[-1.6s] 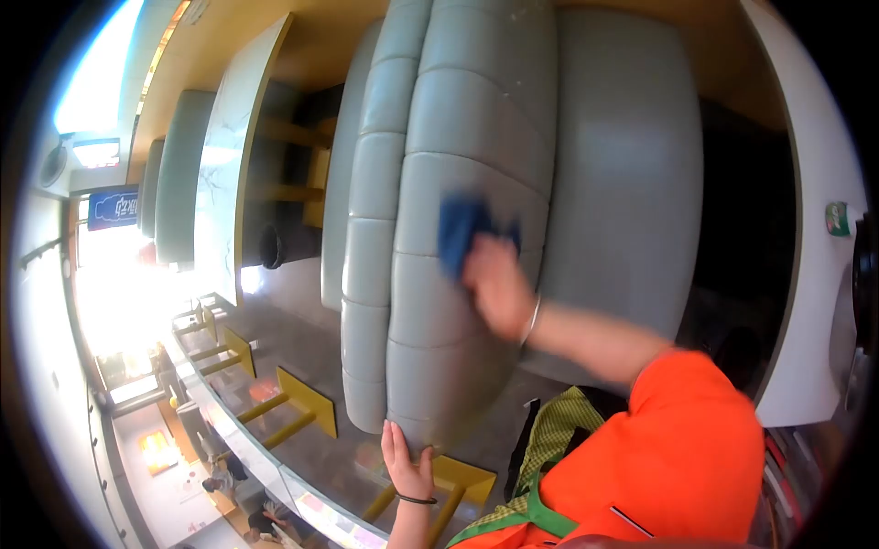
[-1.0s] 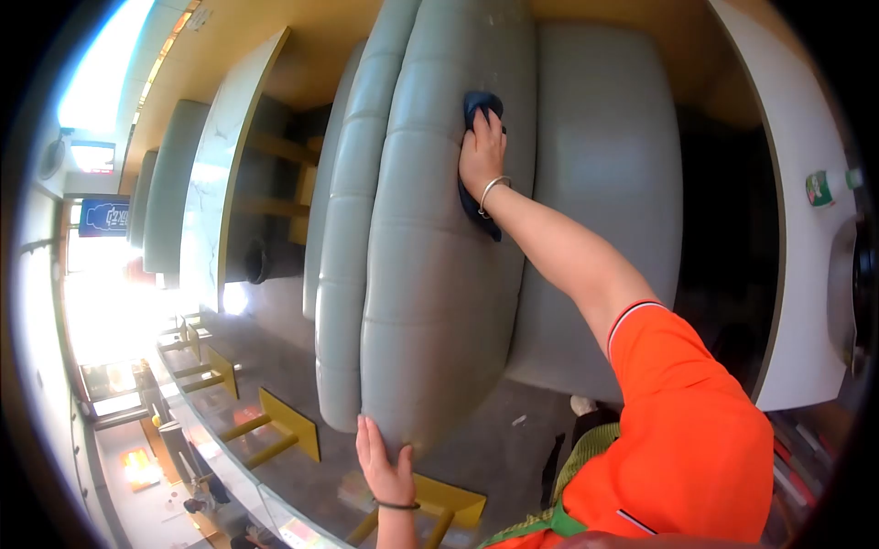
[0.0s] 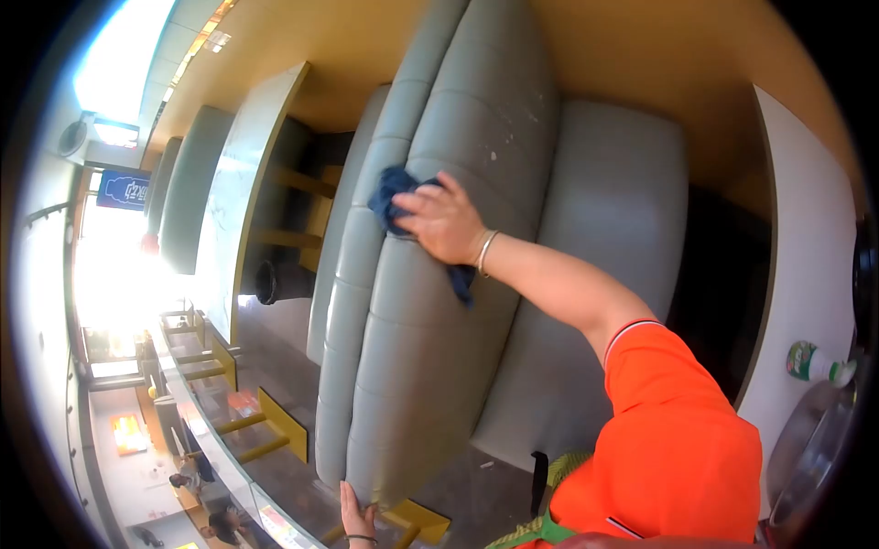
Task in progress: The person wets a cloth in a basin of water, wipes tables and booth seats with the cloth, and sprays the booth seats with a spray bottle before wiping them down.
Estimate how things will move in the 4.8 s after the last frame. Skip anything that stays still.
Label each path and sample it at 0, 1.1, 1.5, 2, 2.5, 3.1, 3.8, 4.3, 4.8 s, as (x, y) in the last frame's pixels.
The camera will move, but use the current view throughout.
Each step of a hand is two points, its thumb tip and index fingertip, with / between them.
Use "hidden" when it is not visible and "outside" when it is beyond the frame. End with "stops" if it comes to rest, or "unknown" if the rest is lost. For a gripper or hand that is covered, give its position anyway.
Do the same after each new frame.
dark blue cleaning cloth: (409, 213) (438, 128) (461, 99) (485, 237) (491, 241) (528, 194) (554, 145) (556, 162) (541, 174)
left hand: (375, 509)/(346, 483) (406, 400)/(372, 363) (406, 400)/(372, 360) (403, 399)/(373, 363) (409, 401)/(372, 364) (391, 421)/(366, 412) (404, 403)/(377, 394) (390, 400)/(371, 404) (400, 424)/(361, 386)
right hand: (415, 227)/(402, 224) (428, 169)/(416, 165) (479, 100)/(466, 103) (485, 255)/(472, 246) (485, 268)/(483, 265) (524, 199)/(529, 180) (546, 152)/(553, 141) (552, 172)/(553, 161) (536, 196)/(538, 177)

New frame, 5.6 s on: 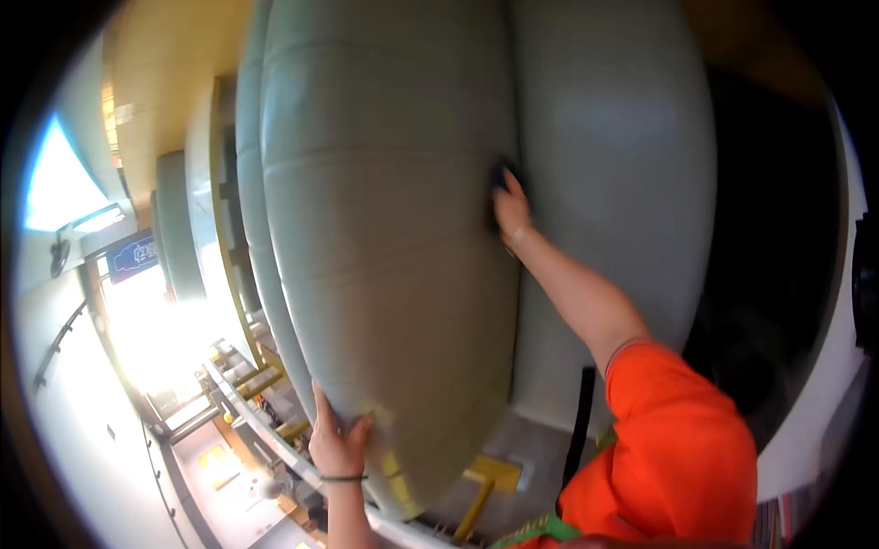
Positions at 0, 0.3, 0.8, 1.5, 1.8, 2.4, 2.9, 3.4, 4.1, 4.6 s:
dark blue cleaning cloth: (503, 183) (301, 220) (369, 307) (446, 329) (385, 466) (375, 520) (407, 476) (479, 379) (436, 452) (501, 382)
left hand: (369, 429)/(314, 386) (360, 426)/(302, 381) (357, 422)/(304, 383) (341, 413)/(301, 382) (334, 471)/(322, 454) (358, 527)/(348, 517) (399, 516)/(373, 500) (398, 521)/(371, 506) (379, 509)/(355, 494) (376, 504)/(355, 493)
right hand: (497, 191)/(503, 170) (311, 273)/(283, 247) (362, 363)/(342, 340) (438, 344)/(437, 315) (392, 502)/(376, 498) (392, 531)/(386, 528) (404, 500)/(392, 497) (470, 398)/(470, 380) (426, 468)/(422, 459) (496, 396)/(501, 380)

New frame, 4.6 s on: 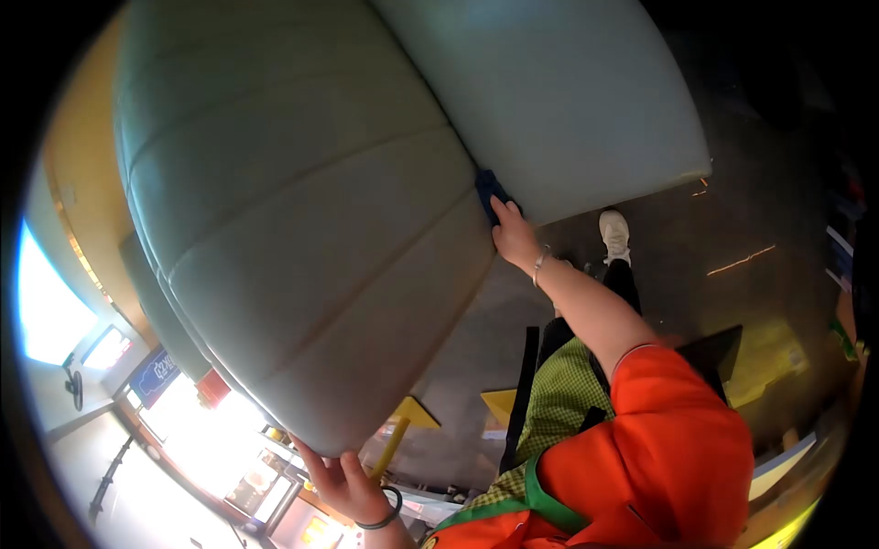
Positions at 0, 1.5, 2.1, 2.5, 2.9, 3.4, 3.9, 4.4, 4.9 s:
dark blue cleaning cloth: (493, 196) (249, 449) (125, 89) (141, 247) (233, 364) (169, 209) (162, 189) (97, 168) (83, 254)
left hand: (342, 450)/(291, 429) (386, 482)/(372, 472) (327, 429)/(321, 418) (266, 393)/(261, 382) (240, 384)/(237, 374) (204, 351)/(201, 340) (145, 208)/(144, 197) (139, 212)/(135, 190) (72, 219)/(81, 208)
right hand: (499, 221)/(492, 195) (295, 468)/(286, 462) (129, 101)/(130, 87) (167, 274)/(168, 264) (268, 396)/(260, 370) (186, 236)/(187, 210) (170, 210)/(178, 192) (106, 189)/(103, 172) (73, 273)/(64, 263)

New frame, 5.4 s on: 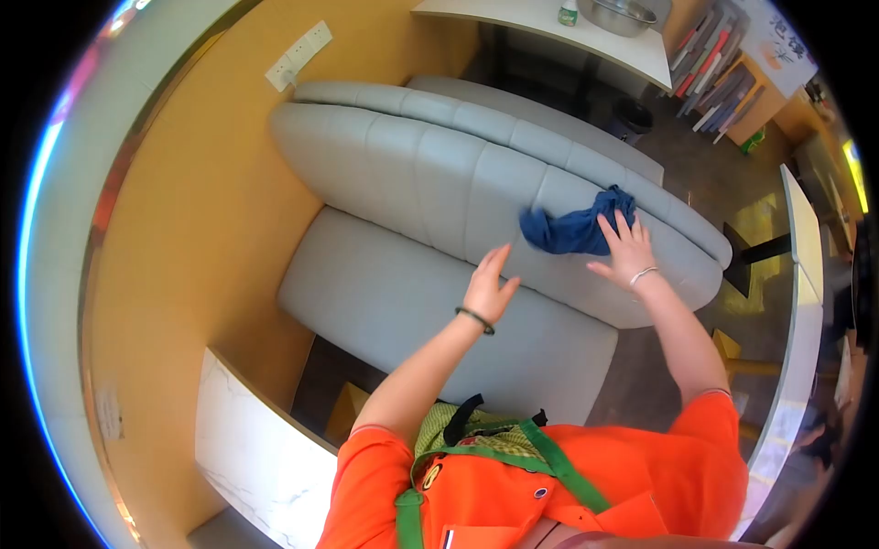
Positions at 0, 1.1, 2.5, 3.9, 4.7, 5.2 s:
dark blue cleaning cloth: (582, 226) (407, 146) (354, 212) (554, 266) (686, 408) (751, 349)
left hand: (515, 279)/(507, 246) (253, 374)/(240, 360) (263, 376)/(242, 371) (280, 388)/(260, 375) (483, 440)/(475, 424) (702, 328)/(693, 302)
right hand: (599, 264)/(605, 217) (408, 150)/(389, 122) (361, 225)/(357, 218) (571, 275)/(560, 266) (701, 395)/(701, 394) (770, 328)/(763, 323)

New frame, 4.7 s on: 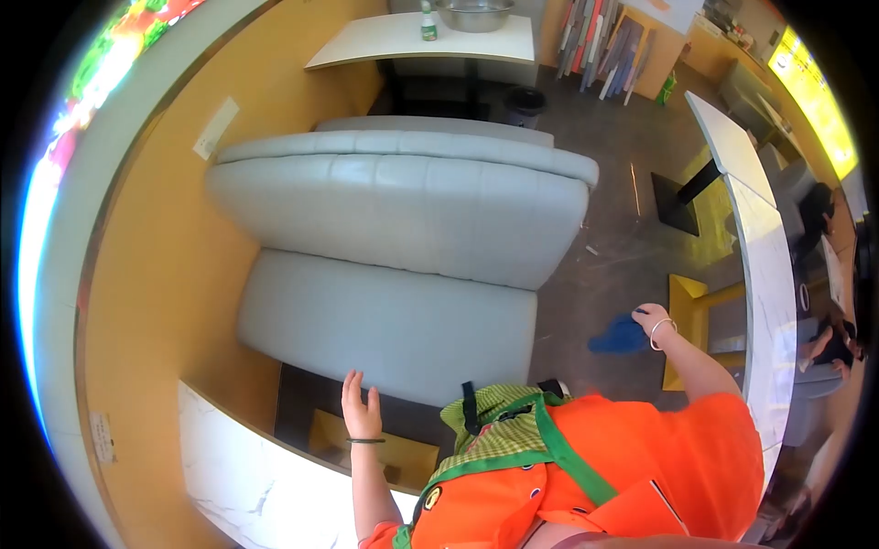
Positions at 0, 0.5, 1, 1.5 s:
dark blue cleaning cloth: (621, 335) (673, 249) (571, 156) (619, 168)
left hand: (373, 390)/(360, 374) (589, 241)/(564, 217) (582, 211)/(546, 193) (580, 212)/(549, 194)
right hand: (632, 315)/(634, 316) (686, 219)/(678, 219) (584, 172)/(574, 169) (614, 166)/(609, 165)

